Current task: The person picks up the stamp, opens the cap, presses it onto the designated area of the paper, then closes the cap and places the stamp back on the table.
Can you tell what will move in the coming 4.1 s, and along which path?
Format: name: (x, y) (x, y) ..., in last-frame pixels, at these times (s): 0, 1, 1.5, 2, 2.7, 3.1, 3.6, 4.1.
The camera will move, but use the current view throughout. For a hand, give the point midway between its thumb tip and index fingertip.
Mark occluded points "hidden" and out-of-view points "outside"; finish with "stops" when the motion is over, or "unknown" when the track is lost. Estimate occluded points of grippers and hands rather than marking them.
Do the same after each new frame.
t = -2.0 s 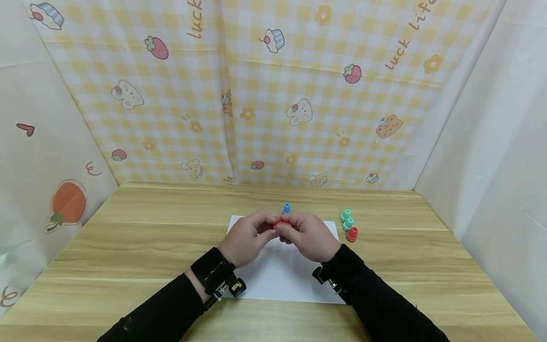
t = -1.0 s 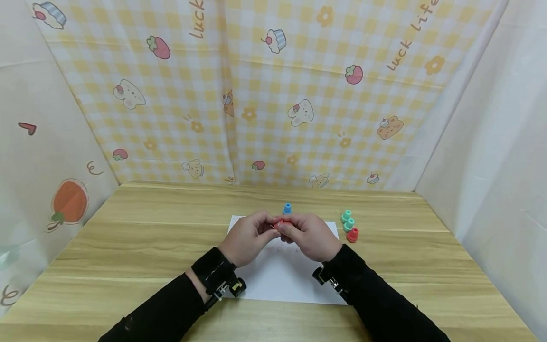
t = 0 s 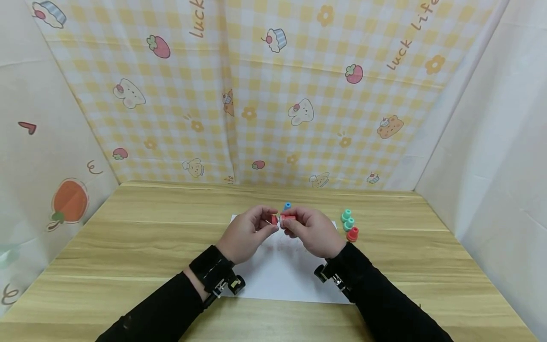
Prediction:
red stamp: (288, 219) (324, 222) (325, 234) (322, 239) stops
right hand: (278, 223) (319, 225) (322, 237) (320, 241) stops

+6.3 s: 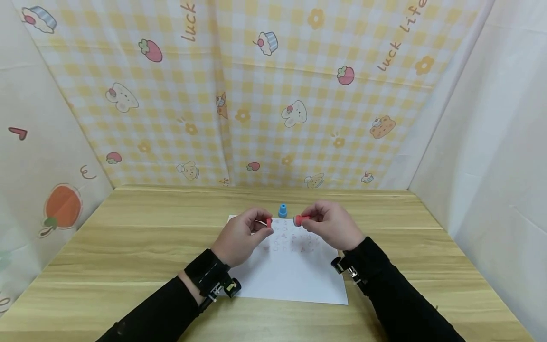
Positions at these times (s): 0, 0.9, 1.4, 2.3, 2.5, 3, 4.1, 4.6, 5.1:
red stamp: (300, 219) (288, 228) (286, 230) (287, 231) stops
red stamp cap: (269, 222) (276, 228) (278, 230) (279, 231) stops
left hand: (270, 227) (277, 233) (278, 234) (279, 235) (279, 235) (279, 238) stops
right hand: (299, 223) (285, 232) (283, 234) (282, 236) stops

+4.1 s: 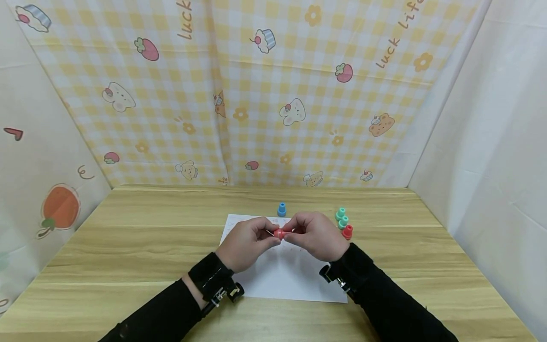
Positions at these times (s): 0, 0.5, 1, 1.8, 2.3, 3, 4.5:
red stamp: (284, 233) (284, 233) (283, 234) (304, 220) (338, 228) (350, 240) (350, 241)
red stamp cap: (277, 234) (277, 234) (277, 234) (300, 223) (335, 231) (349, 245) (349, 247)
left hand: (278, 239) (278, 240) (278, 241) (270, 225) (263, 225) stops
right hand: (281, 238) (280, 238) (280, 239) (302, 222) (336, 227) (347, 242) (345, 234)

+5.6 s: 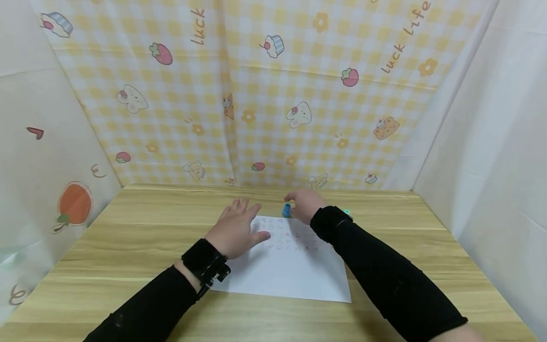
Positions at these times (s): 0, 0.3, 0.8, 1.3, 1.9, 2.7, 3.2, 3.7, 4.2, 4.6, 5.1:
blue stamp: (287, 210) (286, 210) (286, 209) (285, 209) (281, 211) (278, 222) (278, 225) stops
blue stamp cap: (286, 216) (286, 216) (285, 215) (284, 214) (277, 215) (274, 224) stops
right hand: (285, 208) (282, 207) (282, 208) (281, 206) (277, 213) (277, 223) (277, 227) stops

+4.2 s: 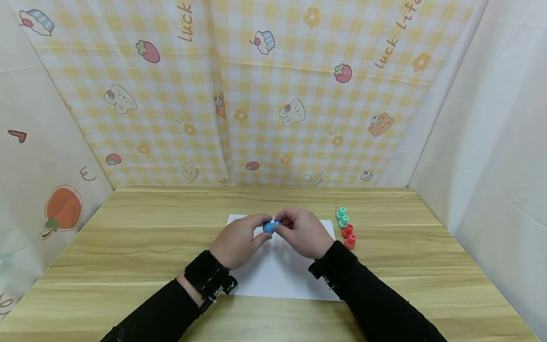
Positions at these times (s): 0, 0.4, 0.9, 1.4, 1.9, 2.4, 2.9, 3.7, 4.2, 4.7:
blue stamp: (272, 226) (272, 227) (275, 226) (275, 226) (275, 224) (274, 226) (274, 226) (275, 225) (276, 225) (285, 220)

